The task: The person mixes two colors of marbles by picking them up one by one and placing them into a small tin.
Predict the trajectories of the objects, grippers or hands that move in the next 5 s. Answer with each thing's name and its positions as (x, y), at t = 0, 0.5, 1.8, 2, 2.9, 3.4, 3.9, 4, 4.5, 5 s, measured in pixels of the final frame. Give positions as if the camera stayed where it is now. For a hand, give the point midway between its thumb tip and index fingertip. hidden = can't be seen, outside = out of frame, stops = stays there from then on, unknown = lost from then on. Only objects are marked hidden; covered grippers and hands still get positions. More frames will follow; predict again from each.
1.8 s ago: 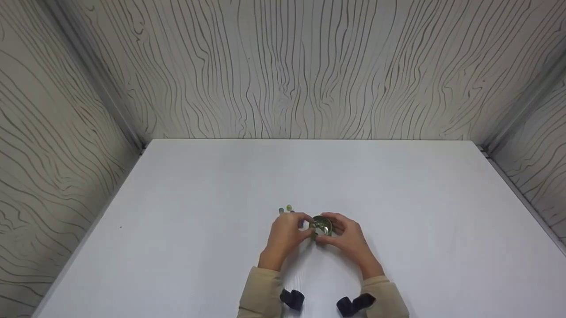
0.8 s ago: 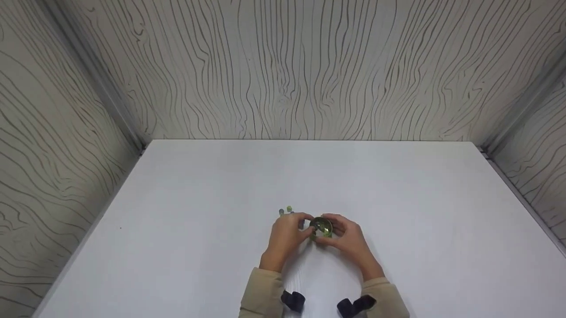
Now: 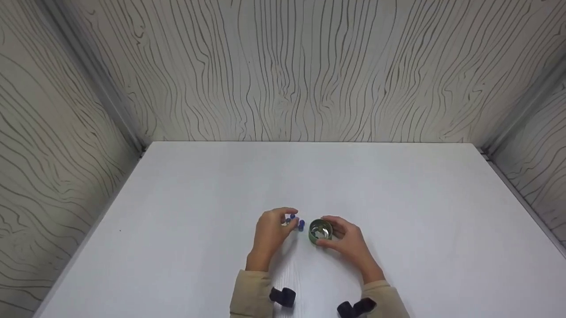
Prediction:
blue glass marble: hidden hidden (284, 227) (284, 227) (283, 228) (284, 228) (285, 225) (287, 225) (291, 225) (298, 223)
left hand: (304, 223) (299, 222) (292, 235) (292, 236) (290, 237) (289, 236) (292, 234) (293, 234) (298, 234) (306, 233)

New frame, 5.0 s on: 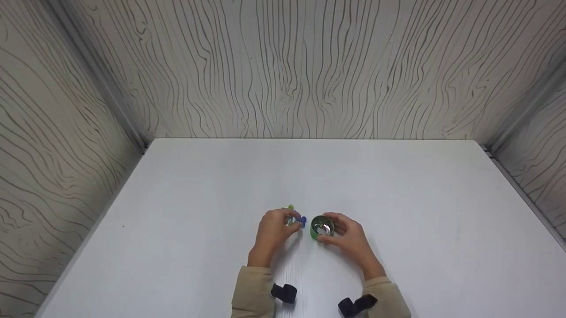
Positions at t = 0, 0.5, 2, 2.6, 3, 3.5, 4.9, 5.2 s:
blue glass marble: (300, 220) (310, 223) (317, 228) stops
left hand: (308, 230) (317, 231) (322, 232) (318, 230) (316, 228) (312, 227) (293, 221) (292, 222)

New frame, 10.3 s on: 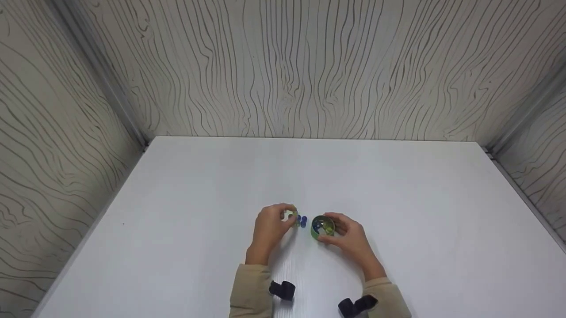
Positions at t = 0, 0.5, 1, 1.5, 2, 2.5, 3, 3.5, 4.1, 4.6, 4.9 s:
yellow-green glass marble: (295, 213) (303, 216) (308, 218) (313, 221) (315, 224) (318, 225) (319, 226) (324, 232) hidden hidden hidden
left hand: (302, 222) (310, 224) (315, 226) (320, 229) (322, 232) (324, 233) (325, 233) (323, 232) (321, 231) stops

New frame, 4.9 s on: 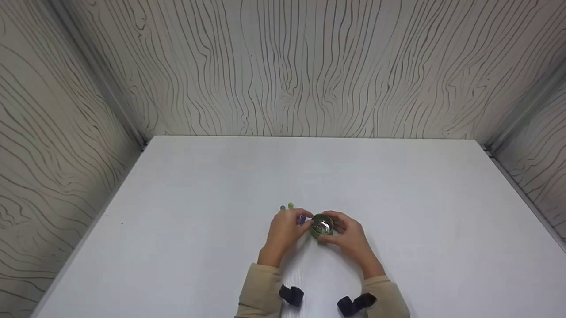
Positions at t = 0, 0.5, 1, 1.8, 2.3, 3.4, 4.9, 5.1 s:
left hand: (318, 227) (314, 225) (308, 223) (302, 222) (300, 225) (298, 231) stops

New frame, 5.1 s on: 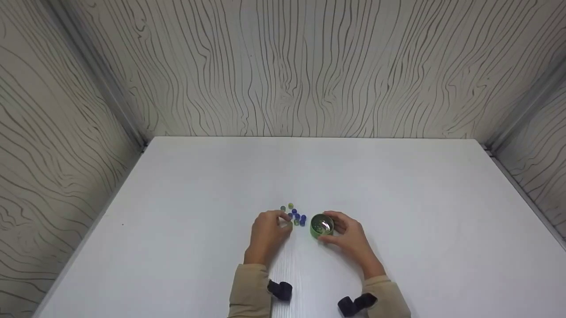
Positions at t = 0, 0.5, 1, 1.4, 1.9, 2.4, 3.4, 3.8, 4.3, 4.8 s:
yellow-green glass marble: (290, 223) (292, 222) (296, 221) (299, 220) (301, 220) (301, 220) (311, 222) stops
left hand: (297, 231) (297, 231) (302, 230) (305, 229) (308, 230) (310, 228) (317, 230) stops

